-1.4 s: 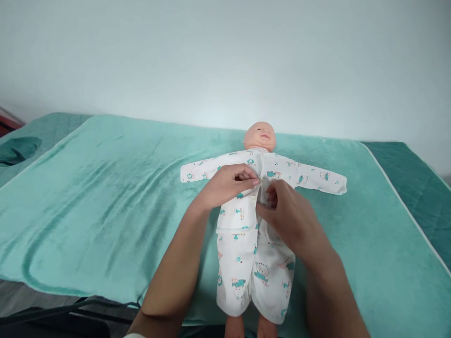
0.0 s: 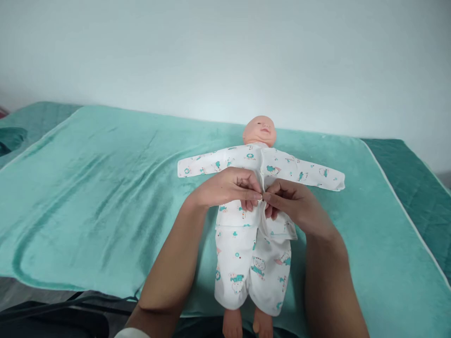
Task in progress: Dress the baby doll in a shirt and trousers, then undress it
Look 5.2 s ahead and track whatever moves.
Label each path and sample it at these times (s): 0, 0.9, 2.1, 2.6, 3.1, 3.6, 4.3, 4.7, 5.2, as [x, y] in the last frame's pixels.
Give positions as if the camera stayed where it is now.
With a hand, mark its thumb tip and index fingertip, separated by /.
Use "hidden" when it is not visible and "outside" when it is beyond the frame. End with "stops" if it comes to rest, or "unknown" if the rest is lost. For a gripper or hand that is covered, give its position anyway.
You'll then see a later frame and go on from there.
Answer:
left hand: [266, 198]/[258, 198] [264, 198]/[258, 197] [255, 201]/[257, 197] [251, 203]/[255, 196] [255, 205]/[253, 200] [258, 192]/[256, 199] [254, 165]/[262, 168] [252, 167]/[261, 169] [258, 165]/[268, 152]
right hand: [262, 194]/[268, 204] [263, 187]/[268, 199] [262, 187]/[266, 198] [262, 188]/[267, 199] [261, 188]/[267, 200] [274, 184]/[277, 196] [274, 176]/[266, 173] [269, 178]/[263, 164] [268, 178]/[258, 161]

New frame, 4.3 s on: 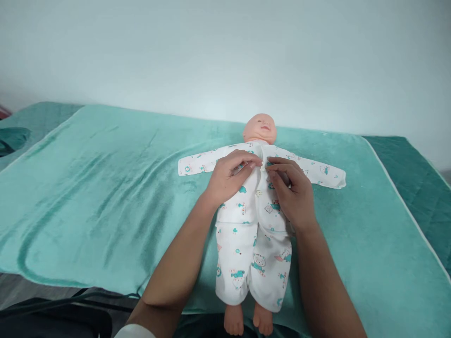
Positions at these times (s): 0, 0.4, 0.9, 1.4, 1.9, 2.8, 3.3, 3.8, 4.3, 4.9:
white printed baby trousers: [254, 263] [254, 263] [254, 263] [254, 263] [254, 263] [254, 263] [254, 263] [254, 263] [254, 263] [253, 249]
left hand: [253, 162]/[262, 165] [252, 164]/[261, 166] [258, 163]/[268, 150] [259, 164]/[269, 155] [215, 182]/[219, 165] [178, 174]/[175, 155] [181, 173]/[180, 158] [199, 210]/[201, 196] [214, 234]/[221, 231] [223, 289]/[227, 287]
right hand: [274, 173]/[266, 170] [269, 175]/[263, 162] [268, 175]/[258, 158] [264, 171]/[261, 152] [279, 219]/[288, 190] [335, 176]/[346, 173] [340, 180]/[347, 175] [301, 228]/[302, 215] [298, 256]/[295, 249] [283, 306]/[279, 299]

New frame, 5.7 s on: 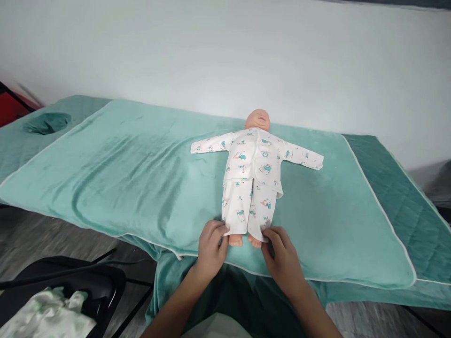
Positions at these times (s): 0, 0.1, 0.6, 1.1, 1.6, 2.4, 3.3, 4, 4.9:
white printed baby trousers: [249, 207] [248, 207] [248, 207] [248, 207] [248, 207] [248, 207] [250, 197] [251, 193] [252, 197]
left hand: [224, 231]/[229, 229] [221, 236]/[226, 236] [226, 165]/[229, 164] [241, 155]/[241, 153] [228, 143]/[233, 145] [203, 153]/[197, 149] [233, 222]/[240, 208] [234, 221]/[236, 222] [199, 230]/[200, 228]
right hand: [265, 240]/[260, 234] [264, 243]/[259, 238] [281, 173]/[281, 171] [274, 160]/[272, 156] [294, 148]/[286, 150] unknown

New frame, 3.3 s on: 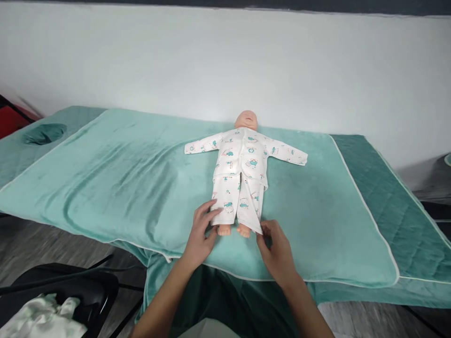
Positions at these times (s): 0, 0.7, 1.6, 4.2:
crumpled cream and green garment: [42, 319] [42, 319] [42, 319] [126, 224]
left hand: [217, 225]/[223, 211] [216, 224]/[217, 224] [184, 233]/[185, 232] [107, 239]/[67, 241]
right hand: [260, 233]/[258, 229] [230, 219]/[226, 217] [242, 237]/[234, 232] [229, 235]/[240, 198]

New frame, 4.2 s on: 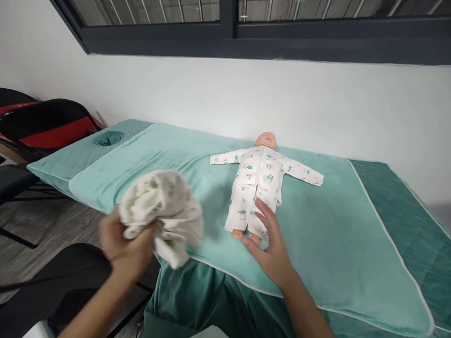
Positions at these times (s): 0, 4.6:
crumpled cream and green garment: [162, 214] [352, 238]
right hand: [246, 234]/[258, 203] [334, 229]/[354, 216]

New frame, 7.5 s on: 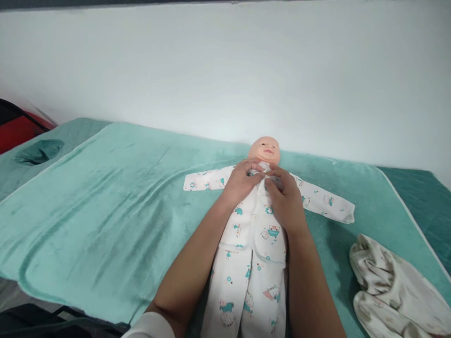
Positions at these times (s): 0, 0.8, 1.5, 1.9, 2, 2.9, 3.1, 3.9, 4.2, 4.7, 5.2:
left hand: [264, 173]/[265, 173] [261, 169]/[266, 170] [264, 173]/[264, 174] [262, 173]/[265, 176] [264, 173]/[267, 177] [261, 171]/[262, 173] [261, 177]/[264, 180] [261, 196]/[262, 198] [260, 194]/[261, 197] [263, 195]/[259, 195] [263, 201]/[263, 194]
right hand: [269, 181]/[266, 174] [270, 180]/[268, 172] [271, 180]/[265, 175] [271, 180]/[268, 171] [271, 180]/[267, 168] [271, 180]/[270, 174] [272, 184]/[265, 169] [265, 196]/[267, 194] [264, 198]/[264, 194] [262, 195]/[263, 195] [278, 193]/[279, 199]

